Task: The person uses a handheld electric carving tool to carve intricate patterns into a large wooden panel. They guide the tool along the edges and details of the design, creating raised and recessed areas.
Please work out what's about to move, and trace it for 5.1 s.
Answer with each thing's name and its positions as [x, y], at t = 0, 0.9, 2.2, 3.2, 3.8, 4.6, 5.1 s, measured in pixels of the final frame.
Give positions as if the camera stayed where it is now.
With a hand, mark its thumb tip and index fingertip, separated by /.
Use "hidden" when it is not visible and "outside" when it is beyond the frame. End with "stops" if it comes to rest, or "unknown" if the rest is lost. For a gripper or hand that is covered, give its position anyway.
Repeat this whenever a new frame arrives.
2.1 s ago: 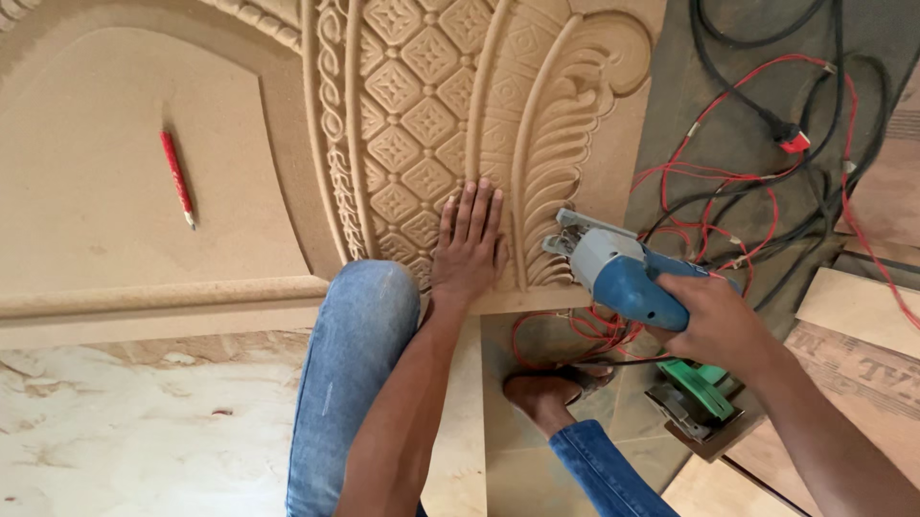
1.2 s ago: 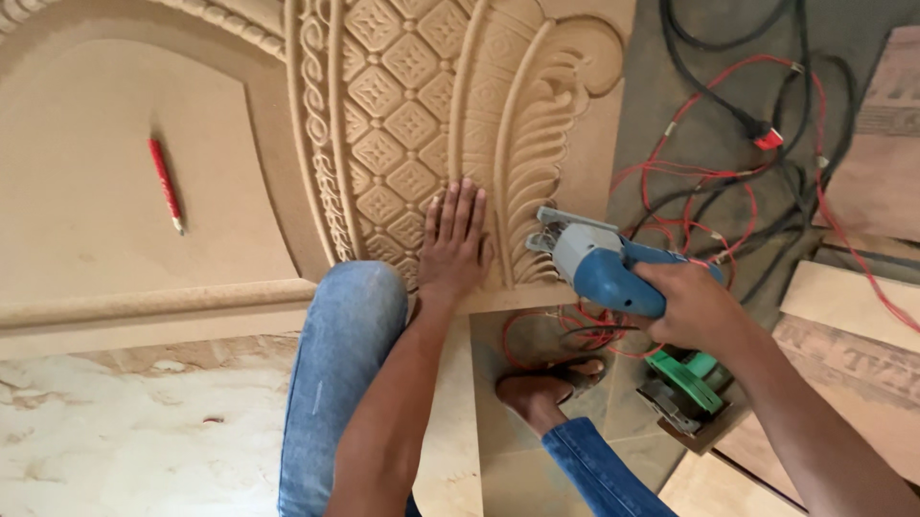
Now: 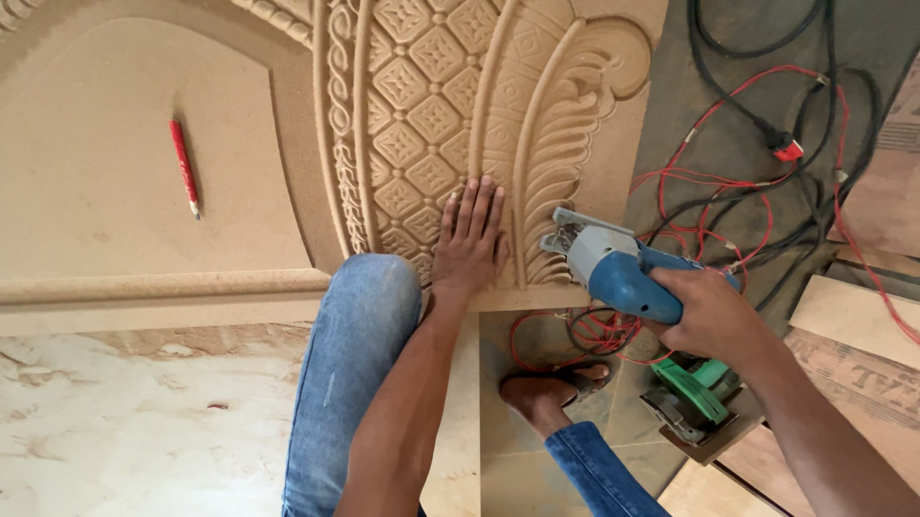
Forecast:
right hand: [647, 323]/[648, 291] [643, 329]/[646, 293] [637, 332]/[641, 308] [626, 328]/[636, 302] [628, 329]/[634, 295] [637, 333]/[640, 302] [623, 329]/[634, 299]

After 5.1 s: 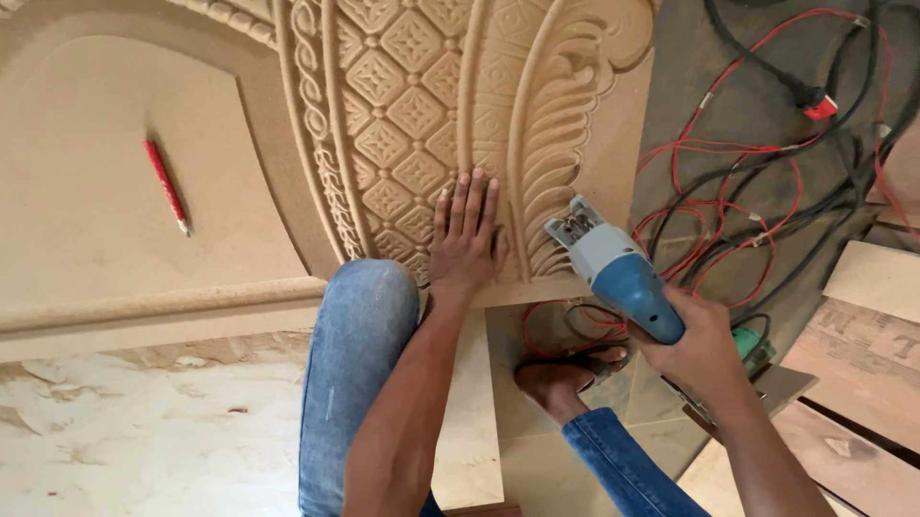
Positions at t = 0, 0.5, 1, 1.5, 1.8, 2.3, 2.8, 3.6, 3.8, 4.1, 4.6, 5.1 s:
blue and grey electric jigsaw: [618, 273] [614, 271] [617, 268] [618, 269] [620, 266] [615, 271] [608, 279] [602, 274] [600, 271] [600, 265] [597, 274] [584, 268]
left hand: [502, 229]/[492, 181] [501, 230]/[491, 182] [502, 229]/[492, 180] [500, 228]/[491, 180] [499, 229]/[491, 181] [501, 229]/[490, 179] [497, 229]/[488, 181] [492, 226]/[484, 178] [490, 225]/[482, 177] [489, 218]/[486, 172] [461, 128]/[472, 76] [451, 117]/[464, 60]
right hand: [632, 329]/[643, 296] [628, 327]/[645, 296] [640, 333]/[644, 293] [651, 338]/[648, 291] [660, 330]/[652, 284] [631, 333]/[641, 301] [612, 333]/[622, 318] [603, 325]/[628, 295] [601, 317]/[623, 298] [601, 307]/[618, 287] [598, 322]/[625, 293] [585, 324]/[622, 283]

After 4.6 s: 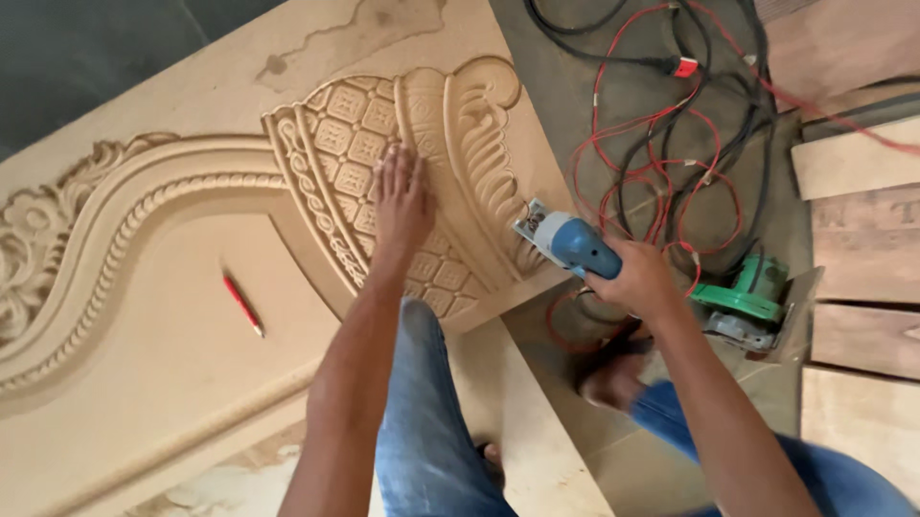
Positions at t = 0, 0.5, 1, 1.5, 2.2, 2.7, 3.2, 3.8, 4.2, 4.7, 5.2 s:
blue and grey electric jigsaw: [569, 241] [564, 244] [565, 250] [564, 245] [555, 255] [555, 255] [550, 243] [545, 242] [544, 236] [544, 245] [542, 246]
left hand: [427, 186]/[418, 150] [416, 182]/[408, 143] [410, 186]/[406, 148] [408, 144]/[408, 143] [486, 252]/[485, 244] [485, 257]/[482, 251] [489, 263]/[485, 254] [487, 266]/[487, 249] [487, 266]/[484, 255] [484, 253]/[485, 245] [482, 252]/[479, 247]
right hand: [587, 276]/[600, 246] [585, 286]/[598, 242] [584, 292]/[594, 257] [579, 283]/[585, 253] [577, 296]/[584, 274] [591, 292]/[572, 265] [577, 280]/[569, 256] [576, 278]/[557, 247] [585, 268]/[559, 242] [577, 282]/[560, 250] [582, 283]/[563, 254]

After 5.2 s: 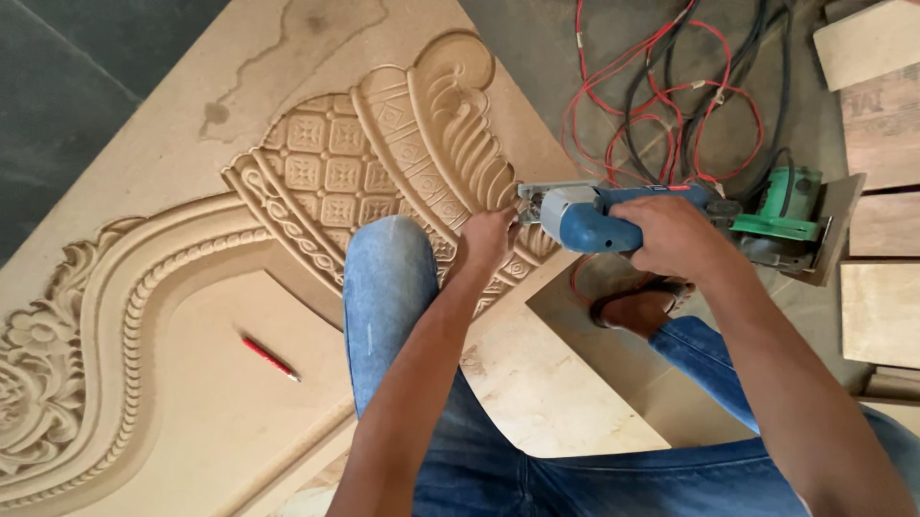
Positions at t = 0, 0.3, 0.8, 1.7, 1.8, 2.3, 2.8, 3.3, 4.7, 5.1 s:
blue and grey electric jigsaw: [589, 217] [586, 217] [587, 223] [590, 224] [591, 223] [588, 216] [586, 213] [579, 226] [580, 232] [578, 235]
right hand: [642, 252]/[614, 222] [636, 246]/[607, 216] [636, 256]/[611, 228] [633, 261]/[613, 223] [631, 260]/[612, 223] [643, 251]/[612, 223] [642, 242]/[607, 209] [628, 264]/[609, 226] [596, 274]/[602, 258] [598, 277]/[603, 261]

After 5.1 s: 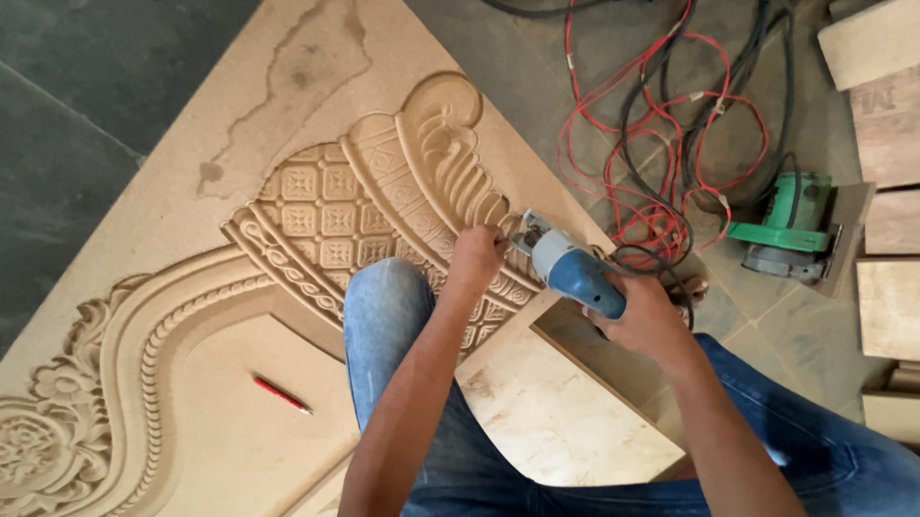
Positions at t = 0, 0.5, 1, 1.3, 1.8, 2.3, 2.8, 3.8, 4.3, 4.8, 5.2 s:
blue and grey electric jigsaw: [569, 269] [566, 271] [560, 281] [563, 279] [560, 281] [560, 281] [555, 282] stops
left hand: [507, 244]/[505, 242] [505, 240]/[503, 239] [506, 239]/[499, 239] [508, 238]/[503, 239] [508, 237]/[504, 238] [506, 240]/[501, 242] [505, 238]/[500, 238] [481, 232]/[453, 206] [485, 239]/[444, 212] stops
right hand: [589, 312]/[595, 295] [575, 315]/[587, 297] [561, 327]/[569, 312] [566, 325]/[572, 317] [554, 324]/[558, 314] [560, 324]/[564, 315] [547, 325]/[554, 322] [548, 319]/[558, 317] [546, 322]/[556, 321] stops

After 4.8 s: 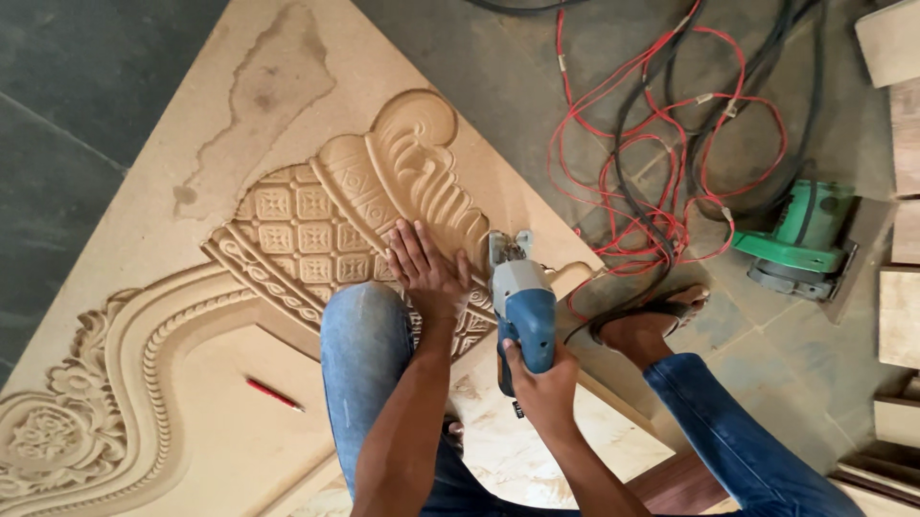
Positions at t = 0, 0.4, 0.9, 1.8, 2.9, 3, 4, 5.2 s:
right hand: [507, 343]/[516, 343] [507, 341]/[517, 338] [510, 338]/[519, 334] [512, 339]/[522, 339] [514, 337]/[521, 335] [514, 337]/[524, 335] [514, 337]/[523, 334] [524, 338]/[535, 327]

